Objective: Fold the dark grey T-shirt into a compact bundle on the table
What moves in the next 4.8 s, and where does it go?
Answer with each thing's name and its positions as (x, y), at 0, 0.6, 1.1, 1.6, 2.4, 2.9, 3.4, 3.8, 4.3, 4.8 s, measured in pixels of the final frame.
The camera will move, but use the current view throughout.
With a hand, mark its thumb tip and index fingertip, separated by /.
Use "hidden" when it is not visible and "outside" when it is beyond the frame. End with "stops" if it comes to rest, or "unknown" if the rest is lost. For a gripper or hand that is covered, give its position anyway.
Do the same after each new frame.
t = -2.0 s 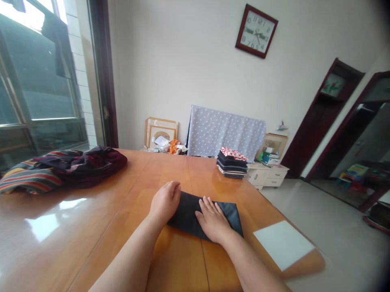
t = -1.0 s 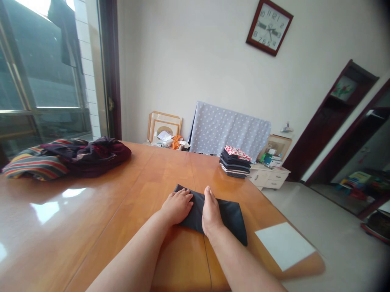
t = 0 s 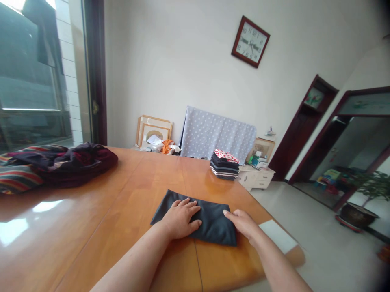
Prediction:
dark grey T-shirt: (199, 219) (200, 219) (199, 218) (199, 217) (199, 214) (200, 215) (199, 213) (192, 213) (184, 215) (179, 214)
left hand: (201, 224)/(202, 209) (202, 225)/(202, 208) (202, 225)/(202, 206) (203, 225)/(202, 206) (203, 224)/(201, 206) (206, 231)/(202, 207) (203, 237)/(200, 202) (197, 231)/(199, 206) (180, 214)/(186, 206) (181, 208)/(183, 202)
right hand: (225, 213)/(229, 219) (223, 209)/(222, 208) (224, 214)/(224, 220) (227, 216)/(226, 211) (225, 206)/(222, 204) (227, 209)/(225, 208) (218, 201)/(215, 200) (204, 200)/(204, 201) (191, 198)/(194, 198) (187, 194)/(189, 194)

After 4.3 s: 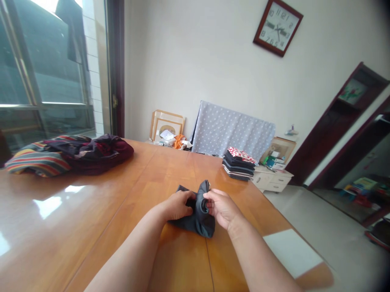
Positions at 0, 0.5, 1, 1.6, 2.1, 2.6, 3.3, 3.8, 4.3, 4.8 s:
dark grey T-shirt: (196, 213) (191, 211) (183, 214) (184, 212) (184, 210) (187, 213) (190, 208) stops
left hand: (192, 211)/(198, 203) (193, 205)/(196, 199) (181, 175)/(189, 187) (181, 189)/(178, 184) (174, 180)/(177, 179) (193, 194)/(193, 191) (193, 197)/(193, 192) (194, 199)/(193, 192) (194, 199)/(193, 190) (192, 195)/(193, 188)
right hand: (204, 196)/(207, 196) (200, 192)/(202, 192) (181, 196)/(182, 193) (191, 190)/(189, 185) (173, 206)/(172, 194) (204, 214)/(197, 209) (187, 238)/(195, 222) (200, 239)/(200, 229) (196, 197)/(198, 188) (198, 199)/(199, 191)

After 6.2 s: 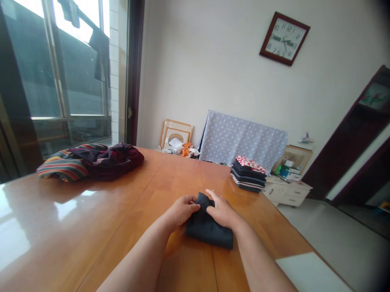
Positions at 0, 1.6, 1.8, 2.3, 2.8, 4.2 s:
left hand: (202, 207)/(200, 208) (202, 207)/(197, 211) (204, 202)/(200, 204) (206, 200)/(205, 197) (201, 194)/(196, 192) (197, 212)/(196, 208)
right hand: (210, 208)/(206, 192) (222, 200)/(227, 213) (222, 203)/(226, 209) (224, 205)/(223, 202) (221, 203)/(222, 204) (203, 209)/(200, 199)

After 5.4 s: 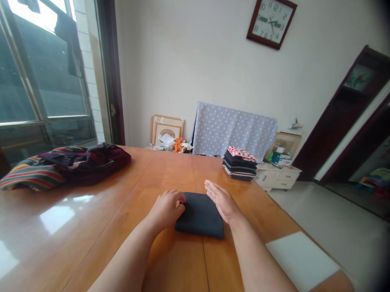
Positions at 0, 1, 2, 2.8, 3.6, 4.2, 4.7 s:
dark grey T-shirt: (200, 215) (204, 215) (208, 207) (197, 209) (190, 213) (191, 214) (196, 213)
left hand: (181, 206)/(185, 204) (200, 215)/(203, 206) (199, 207)/(200, 200) (191, 188)/(192, 194) (184, 190)/(179, 194) (183, 192)/(184, 186) (195, 205)/(194, 195)
right hand: (212, 185)/(205, 181) (210, 201)/(210, 195) (216, 188)/(217, 187) (212, 186)/(209, 191) (199, 201)/(193, 201) (193, 214)/(187, 204) (209, 196)/(203, 191)

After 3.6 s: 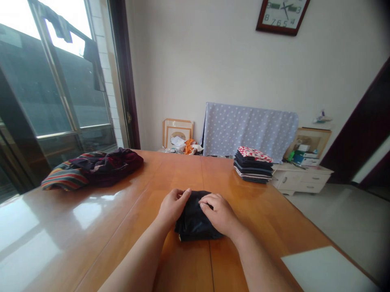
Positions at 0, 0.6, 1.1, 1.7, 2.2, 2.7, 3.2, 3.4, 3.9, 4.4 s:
left hand: (189, 192)/(186, 196) (189, 194)/(190, 188) (201, 208)/(201, 197) (200, 209)/(200, 199) (207, 237)/(208, 215) (200, 220)/(204, 218) (205, 209)/(206, 216) (203, 203)/(206, 208) (201, 231)/(207, 215) (204, 228)/(204, 221)
right hand: (204, 204)/(198, 204) (199, 218)/(193, 207) (216, 200)/(210, 194) (211, 192)/(207, 185) (224, 224)/(220, 214) (215, 235)/(215, 220) (216, 225)/(218, 222) (215, 227)/(218, 222) (213, 225)/(219, 224) (219, 226)/(219, 222)

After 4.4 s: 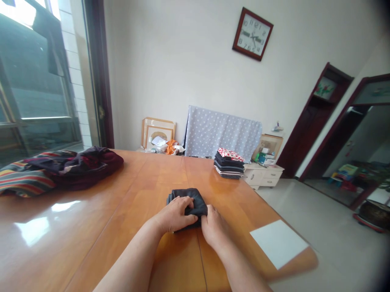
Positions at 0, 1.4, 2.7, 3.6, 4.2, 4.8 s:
left hand: (194, 217)/(193, 212) (167, 195)/(166, 198) (169, 205)/(167, 206) (170, 203)/(171, 200) (171, 203)/(172, 202) (177, 213)/(175, 206)
right hand: (205, 215)/(204, 212) (188, 215)/(188, 208) (193, 218)/(189, 207) (199, 216)/(194, 206) (191, 218)/(191, 208) (200, 203)/(198, 203)

